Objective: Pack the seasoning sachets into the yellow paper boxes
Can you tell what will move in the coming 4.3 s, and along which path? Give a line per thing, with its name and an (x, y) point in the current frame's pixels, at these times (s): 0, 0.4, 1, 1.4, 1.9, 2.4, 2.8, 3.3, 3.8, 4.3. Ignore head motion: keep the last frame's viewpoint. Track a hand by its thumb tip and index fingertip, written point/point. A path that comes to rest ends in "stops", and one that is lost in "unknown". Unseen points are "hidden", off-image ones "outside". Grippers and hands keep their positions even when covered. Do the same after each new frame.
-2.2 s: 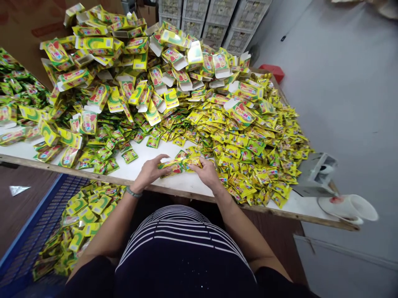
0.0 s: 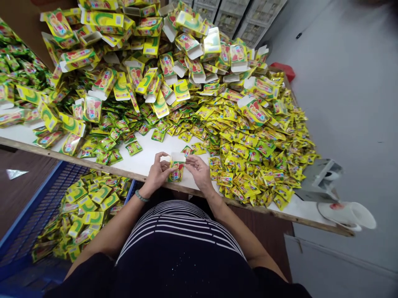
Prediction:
green seasoning sachet: (187, 151) (187, 151) (187, 151) (187, 151) (187, 151) (187, 151) (187, 151) (178, 154) (180, 162) hidden
yellow seasoning sachets: (199, 149) (199, 149) (199, 149) (199, 149) (199, 149) (199, 149) (191, 153) (188, 161) (186, 160) (185, 165)
left hand: (177, 169)/(169, 158) (179, 169)/(175, 163) (181, 170)/(173, 161) (180, 170)/(174, 159) (180, 170)/(175, 160) (170, 165)/(169, 157) (140, 160)/(137, 161) (175, 156)/(171, 151) (182, 161)/(181, 160) (161, 140)/(154, 137)
right hand: (183, 165)/(184, 158) (183, 163)/(181, 158) (181, 160)/(180, 162) (180, 160)/(178, 162) (181, 166)/(177, 164) (187, 158)/(183, 154) (193, 154)/(188, 154) (187, 161)/(189, 156) (181, 162)/(185, 155) (184, 164)/(186, 163)

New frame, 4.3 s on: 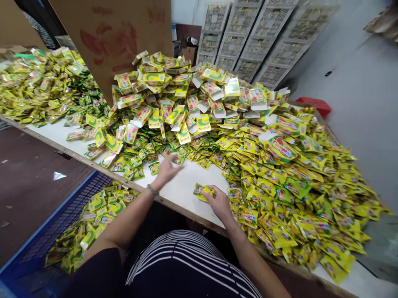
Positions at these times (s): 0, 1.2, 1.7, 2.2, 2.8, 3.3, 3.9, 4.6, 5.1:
yellow seasoning sachets: (203, 192) (222, 187) (211, 185) (210, 188) hidden hidden hidden hidden hidden
yellow paper box: hidden (203, 193) (203, 200) (203, 202) (201, 200) (201, 201) (204, 203) (203, 202) (202, 200)
left hand: (183, 163)/(176, 160) (206, 190)/(201, 187) (214, 200)/(210, 194) (211, 202)/(209, 196) (210, 199)/(207, 194) (202, 198)/(198, 187) (206, 198)/(203, 192) (205, 200)/(198, 189) (206, 200)/(203, 187)
right hand: (202, 191)/(204, 189) (216, 186)/(216, 183) (210, 184)/(211, 181) (209, 190)/(213, 185) (206, 189)/(207, 190) (207, 191)/(205, 189) (210, 193)/(208, 190) (205, 192)/(205, 193) (205, 200)/(201, 189)

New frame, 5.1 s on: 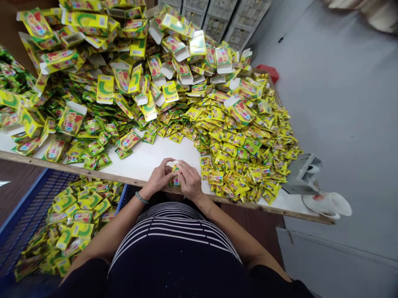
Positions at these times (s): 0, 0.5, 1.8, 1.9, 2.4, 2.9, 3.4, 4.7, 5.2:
yellow paper box: (129, 141) (129, 141) (164, 160) (165, 160) (170, 172) (161, 168) (160, 166) (164, 170) (173, 164)
yellow seasoning sachets: hidden hidden (182, 165) (184, 165) (181, 164) (171, 157) (166, 155) hidden hidden
green seasoning sachet: hidden hidden (174, 143) (174, 143) (174, 143) (173, 143) (179, 146) (171, 156) hidden
left hand: (180, 174)/(176, 162) (100, 165)/(92, 160) (166, 166)/(159, 160) (168, 168)/(162, 159) (175, 171)/(172, 165) (168, 166)/(164, 158) (166, 163)/(162, 157) (171, 166)/(169, 157) (176, 158)/(166, 149)
right hand: (179, 174)/(174, 164) (205, 147)/(201, 141) (180, 168)/(186, 166) (182, 165)/(188, 163) (181, 166)/(180, 162) (172, 144)/(172, 142) (178, 144)/(185, 148) (172, 156)/(173, 155) (185, 155)/(187, 149)

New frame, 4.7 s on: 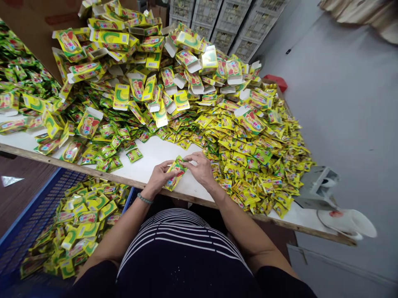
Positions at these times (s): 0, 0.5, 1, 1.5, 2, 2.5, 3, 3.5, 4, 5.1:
yellow paper box: (174, 175) (182, 170) (177, 173) (178, 181) (180, 182) (151, 185) hidden hidden hidden hidden
green seasoning sachet: hidden hidden hidden hidden hidden hidden (137, 156) (178, 177) (188, 188) hidden
yellow seasoning sachets: hidden hidden hidden hidden hidden hidden (203, 169) (197, 176) (195, 184) (192, 175)
left hand: (181, 172)/(178, 163) (187, 165)/(176, 154) (181, 166)/(175, 159) (182, 170)/(175, 163) (184, 171)/(180, 164) (159, 175)/(155, 167) (139, 157)/(137, 154) (177, 171)/(174, 173) (190, 179)/(185, 179) (164, 91)/(146, 81)
right hand: (182, 162)/(182, 161) (195, 161)/(197, 156) (184, 168)/(183, 166) (185, 168)/(181, 169) (187, 170)/(183, 169) (189, 177)/(185, 166) (196, 176)/(193, 168) (192, 177)/(197, 175) (191, 185)/(195, 183) (191, 173)/(190, 173)

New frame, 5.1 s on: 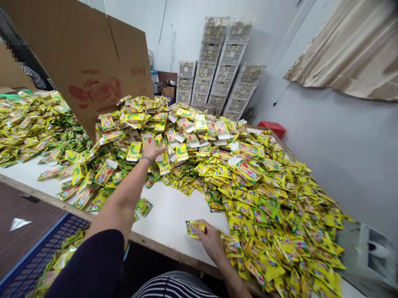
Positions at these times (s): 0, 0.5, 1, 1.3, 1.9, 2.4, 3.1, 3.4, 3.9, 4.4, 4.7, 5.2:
yellow seasoning sachets: (195, 228) (193, 212) (203, 219) (206, 217) (206, 217) (197, 216) hidden hidden hidden hidden hidden hidden
yellow paper box: hidden (160, 176) (182, 218) (187, 228) (186, 223) (188, 232) (184, 233) (182, 235) stops
left hand: (169, 147)/(156, 140) (163, 180)/(161, 183) (184, 227)/(182, 216) (189, 230)/(186, 225) (185, 222)/(183, 218) (199, 232)/(192, 226) (191, 230)/(188, 225) (184, 230)/(183, 222) (183, 231)/(179, 218) (183, 229)/(175, 217) (183, 230)/(178, 217) (184, 230)/(184, 223)
right hand: (193, 226)/(193, 226) (190, 208)/(191, 210) (199, 214)/(200, 214) (204, 212)/(204, 212) (204, 212)/(204, 212) (193, 215)/(194, 214) (186, 219)/(185, 221) (180, 222)/(184, 224) (187, 225)/(186, 227) (184, 223)/(183, 223) (185, 220)/(185, 222) (184, 227)/(181, 221)

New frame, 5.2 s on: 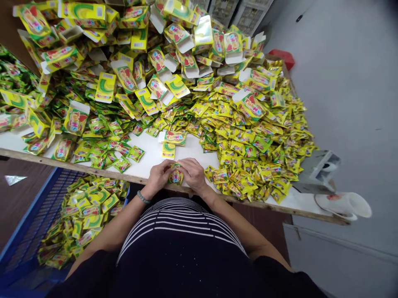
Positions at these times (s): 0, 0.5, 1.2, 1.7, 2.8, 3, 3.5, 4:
yellow paper box: (175, 137) (175, 137) (180, 136) (190, 143) (182, 163) (180, 172) (172, 169) (173, 173)
green seasoning sachet: hidden hidden hidden hidden hidden (203, 141) (195, 151) (181, 157)
left hand: (177, 170)/(177, 164) (119, 163)/(114, 157) (175, 149)/(184, 143) (187, 145)/(190, 145) (188, 153)/(183, 154) (184, 159)/(179, 161) (178, 154)/(174, 156) (181, 169)/(178, 160)
right hand: (177, 168)/(174, 163) (202, 174)/(201, 167) (195, 159)/(194, 157) (206, 160)/(202, 156) (204, 136)/(199, 134) (210, 137)/(206, 135) (197, 149)/(198, 153) (184, 154)/(181, 155)

